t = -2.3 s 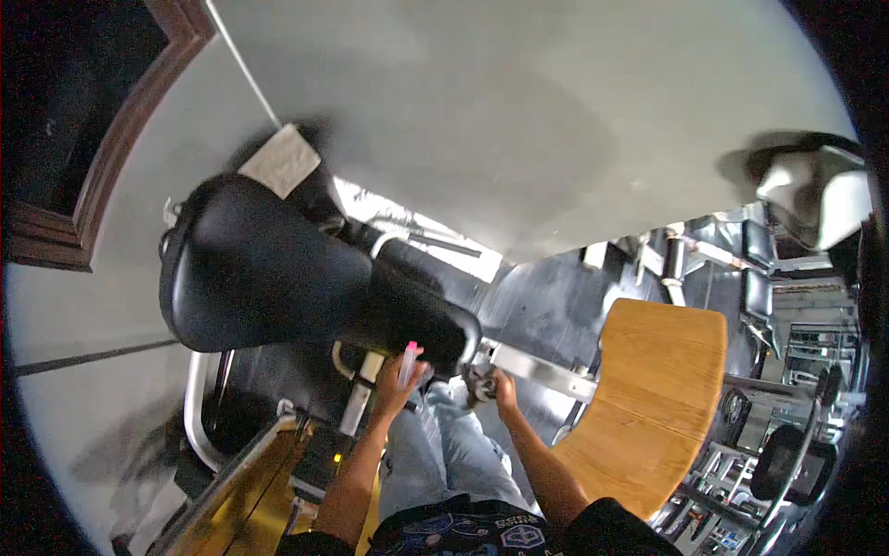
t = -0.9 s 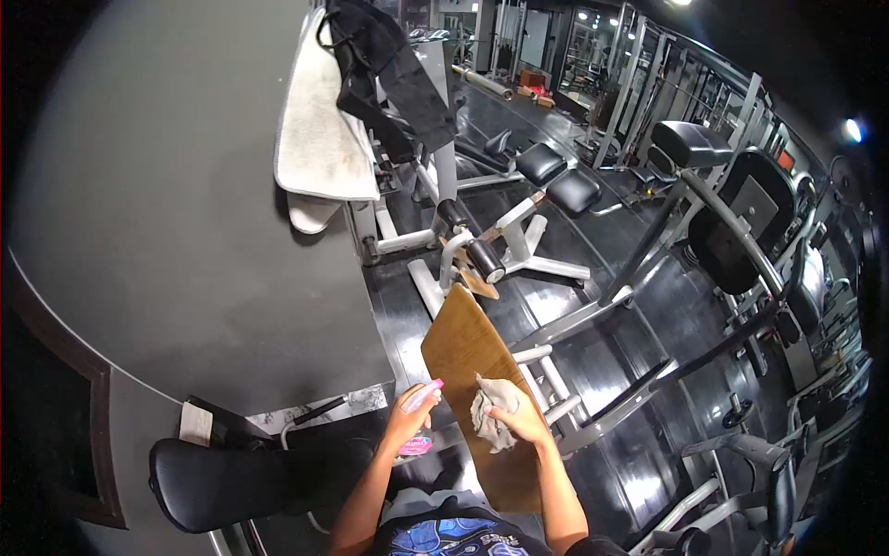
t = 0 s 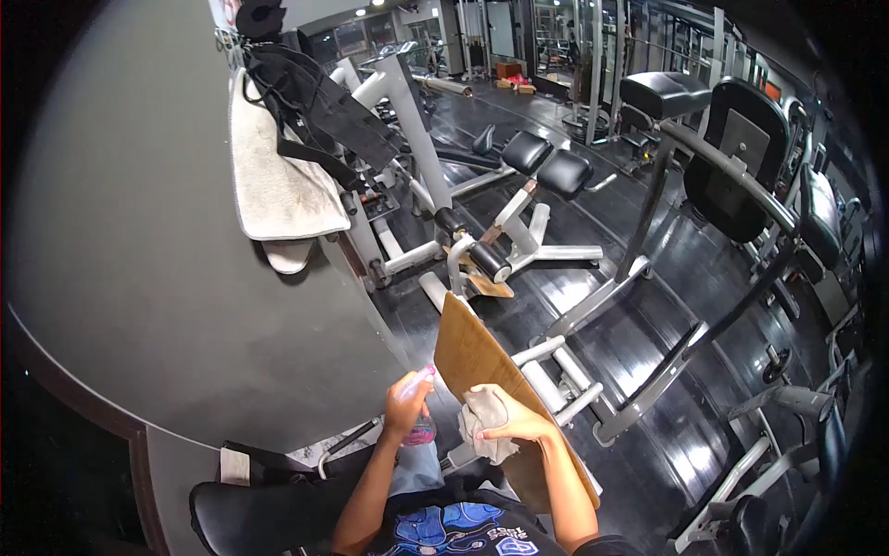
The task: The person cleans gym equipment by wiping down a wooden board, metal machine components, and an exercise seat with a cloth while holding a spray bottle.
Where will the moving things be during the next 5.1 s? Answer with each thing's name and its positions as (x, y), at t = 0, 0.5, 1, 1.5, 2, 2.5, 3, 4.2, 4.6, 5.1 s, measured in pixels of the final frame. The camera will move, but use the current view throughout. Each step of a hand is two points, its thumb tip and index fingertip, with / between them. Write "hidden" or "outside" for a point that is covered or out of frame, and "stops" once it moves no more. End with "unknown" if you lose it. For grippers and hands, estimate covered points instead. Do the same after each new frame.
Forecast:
spray bottle with pink liquid: (417, 406) (412, 351) (409, 330) (393, 316) (401, 316) (397, 322) (395, 316) (405, 320) (427, 313) (440, 319)
gray cleaning cloth: (485, 424) (460, 379) (440, 367) (444, 308) (455, 322) (455, 327) (453, 319) (455, 320) (463, 321) (472, 338)
left hand: (429, 380)/(430, 390) (426, 326)/(430, 331) (426, 316)/(422, 325) (411, 306)/(411, 312) (419, 304)/(425, 311) (415, 313)/(420, 320) (412, 303)/(417, 310) (420, 309)/(428, 314) (444, 306)/(455, 306) (458, 308)/(469, 310)
right hand: (480, 438)/(473, 391) (458, 383)/(462, 363) (438, 363)/(460, 354) (440, 318)/(443, 302) (451, 331)/(452, 316) (449, 335)/(455, 322) (449, 327)/(453, 312) (451, 332)/(452, 313) (461, 327)/(464, 312) (465, 346)/(470, 330)

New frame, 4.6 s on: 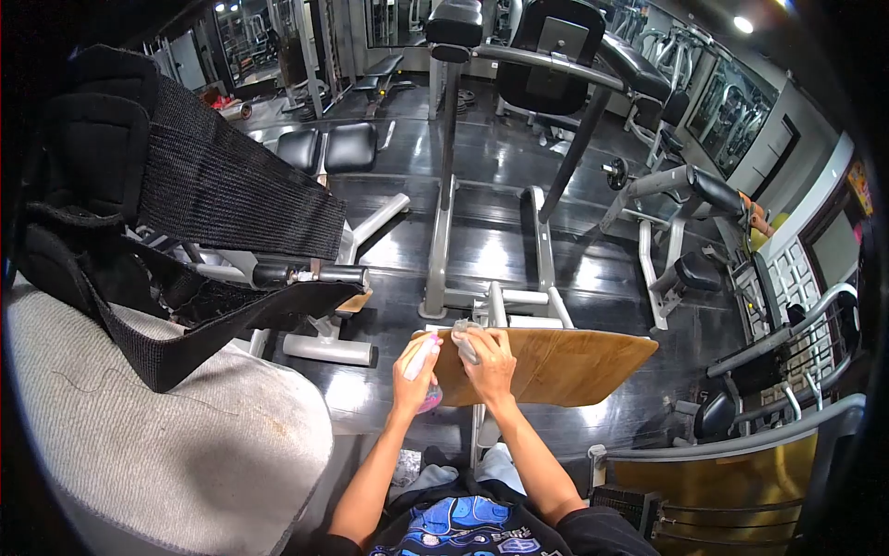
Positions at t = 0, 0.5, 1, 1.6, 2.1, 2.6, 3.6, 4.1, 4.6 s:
spray bottle with pink liquid: (424, 371) (438, 364) (438, 364) (435, 364) (435, 363) (437, 365) (475, 361) (477, 360) (482, 363)
gray cleaning cloth: (465, 343) (480, 349) (477, 350) (482, 360) (497, 362) (505, 360) (530, 353) stops
left hand: (435, 349)/(438, 340) (446, 338)/(451, 331) (445, 341)/(450, 332) (443, 343)/(445, 330) (444, 343)/(445, 330) (445, 345)/(448, 333) (489, 337)/(495, 329) stops
right hand: (465, 350)/(461, 335) (477, 361)/(474, 345) (479, 359)/(476, 346) (483, 369)/(477, 355) (495, 368)/(494, 350) (500, 368)/(499, 351) (526, 358)/(527, 343) (526, 358)/(526, 340) (533, 353)/(534, 337)

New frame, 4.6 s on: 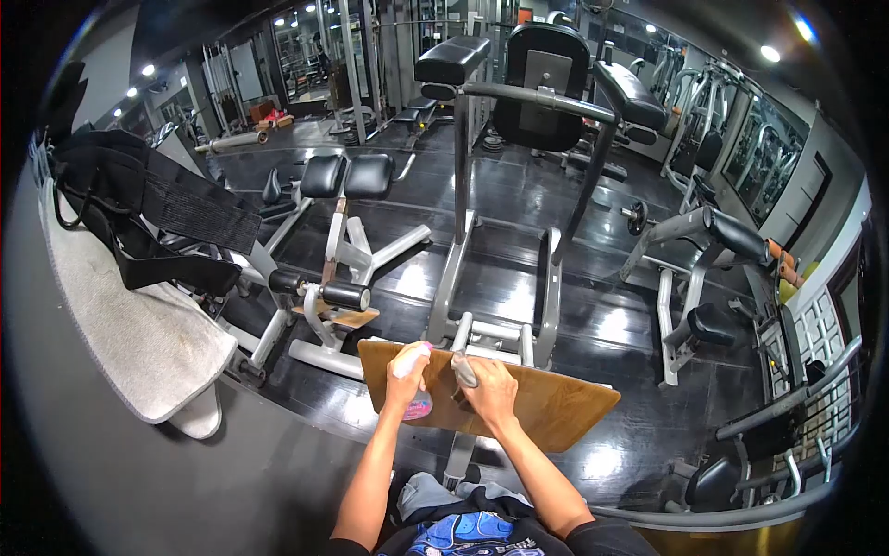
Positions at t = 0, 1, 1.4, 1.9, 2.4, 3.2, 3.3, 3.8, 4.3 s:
spray bottle with pink liquid: (414, 379) (411, 377) (412, 379) (419, 379) (442, 392) (466, 374) stops
gray cleaning cloth: (463, 373) (464, 375) (476, 375) (484, 378) (530, 389) (498, 388) (495, 397) (503, 397) (513, 398)
left hand: (426, 357)/(427, 347) (427, 353)/(428, 347) (429, 356)/(430, 348) (439, 364)/(436, 362) (470, 383)/(457, 387) (488, 358)/(490, 354) stops
right hand: (463, 379)/(463, 362) (465, 381)/(465, 365) (477, 382)/(477, 367) (483, 384)/(483, 369) (527, 389)/(540, 374) (504, 399)/(496, 380) (503, 409)/(495, 389) (506, 402)/(503, 390) (518, 408)/(514, 393)

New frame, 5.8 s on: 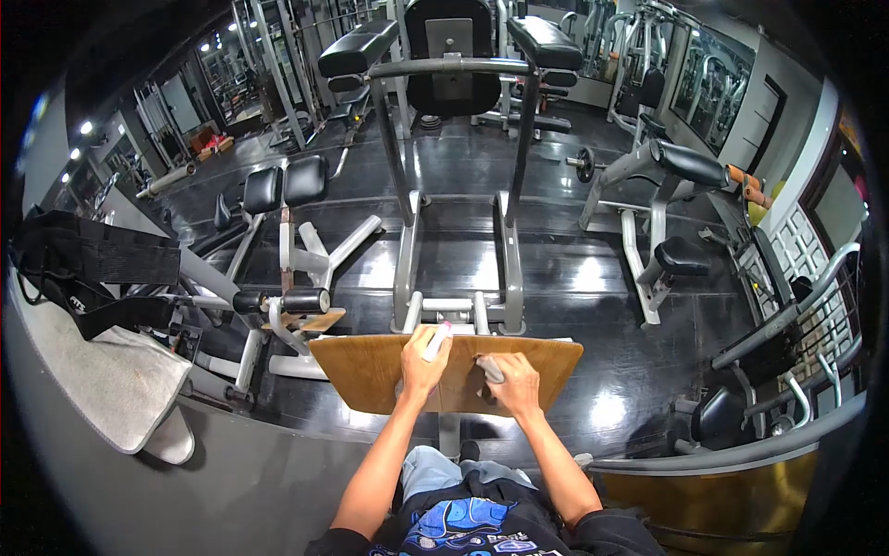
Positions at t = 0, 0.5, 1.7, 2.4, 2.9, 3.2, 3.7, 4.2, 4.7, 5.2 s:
spray bottle with pink liquid: (435, 352) (439, 352) (454, 355) (454, 368) (482, 373) (481, 353) stops
gray cleaning cloth: (490, 370) (496, 366) (511, 361) (517, 369) (541, 368) (513, 378) (529, 379) (534, 380) (543, 378) (543, 382)
left hand: (449, 337)/(444, 336) (454, 340)/(452, 336) (472, 342)/(469, 336) (473, 357)/(471, 343) (500, 369)/(491, 371) (497, 349)/(497, 342) (503, 346)/(503, 339) stops
right hand: (492, 377)/(485, 361) (499, 372)/(495, 360) (510, 363)/(511, 346) (517, 376)/(517, 360) (539, 365)/(548, 350) (511, 383)/(514, 365) (525, 381)/(527, 370) (528, 383)/(534, 369) (540, 377)/(545, 368) (540, 380)/(545, 372)

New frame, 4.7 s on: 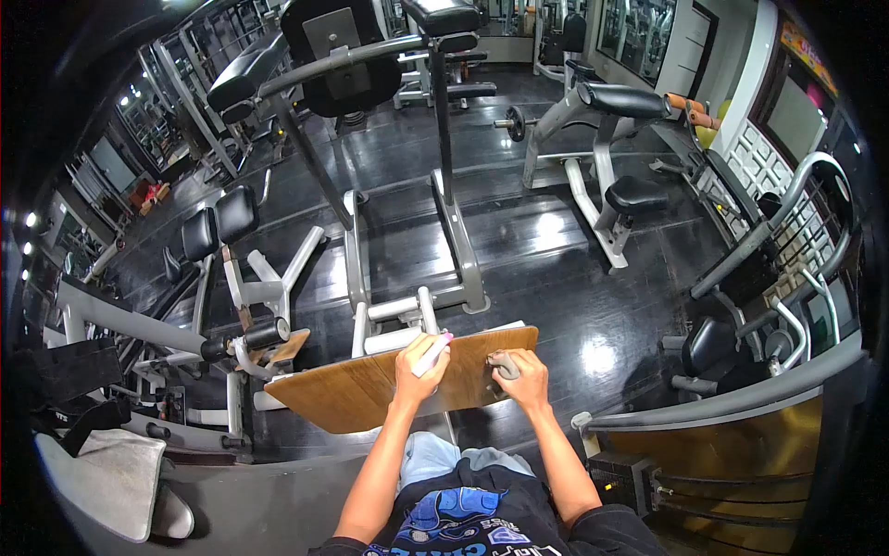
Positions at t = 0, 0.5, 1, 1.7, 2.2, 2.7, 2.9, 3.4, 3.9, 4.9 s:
spray bottle with pink liquid: (431, 359) (429, 360) (429, 360) (429, 359) (429, 360) (446, 377) (484, 386) (477, 379) (474, 378) (427, 386)
gray cleaning cloth: (501, 368) (503, 371) (509, 369) (518, 355) (526, 356) (525, 373) (543, 378) (521, 364) (516, 367) (487, 385)
left hand: (446, 350)/(446, 341) (446, 349)/(446, 340) (446, 350)/(447, 339) (445, 351)/(445, 340) (446, 351)/(445, 342) (465, 368)/(467, 359) (501, 382)/(496, 381) (493, 376)/(484, 376) (490, 379)/(485, 376) (447, 382)/(443, 381)
right hand: (498, 367)/(501, 357) (500, 370)/(503, 360) (504, 365)/(509, 355) (521, 343)/(527, 336) (531, 342)/(538, 338) (529, 361)/(537, 357) (548, 367)/(553, 362) (525, 356)/(535, 349) (521, 359)/(530, 356) (491, 373)/(500, 369)

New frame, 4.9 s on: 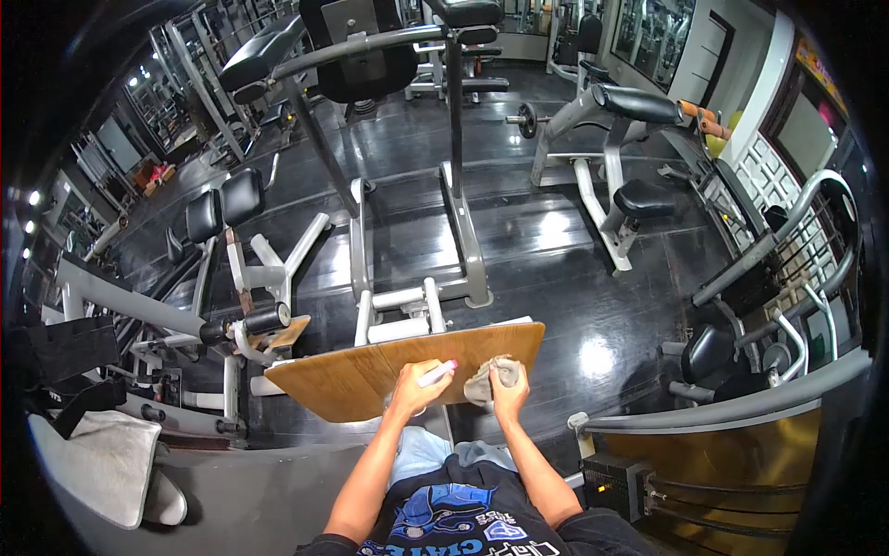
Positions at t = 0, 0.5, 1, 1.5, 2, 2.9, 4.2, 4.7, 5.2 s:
spray bottle with pink liquid: (431, 378) (432, 373) (432, 374) (432, 375) (402, 388) (354, 405) (323, 416) (322, 412) (313, 411)
gray cleaning cloth: (490, 379) (485, 383) (478, 388) (477, 390) (456, 372) (429, 379) (403, 380) (383, 386) (372, 382)
left hand: (451, 375)/(447, 374) (452, 373)/(449, 367) (453, 374)/(450, 369) (453, 374)/(447, 373) (422, 382)/(413, 386) (370, 392)/(365, 399) (340, 405)/(340, 410) (335, 401)/(337, 401) (322, 399)/(324, 394)
right hand: (495, 368)/(504, 364) (489, 372)/(497, 368) (473, 381)/(475, 374) (477, 381)/(479, 374) (452, 376)/(455, 365) (430, 372)/(436, 362) (407, 370)/(416, 369) (387, 373)/(397, 365) (377, 378)/(380, 368)

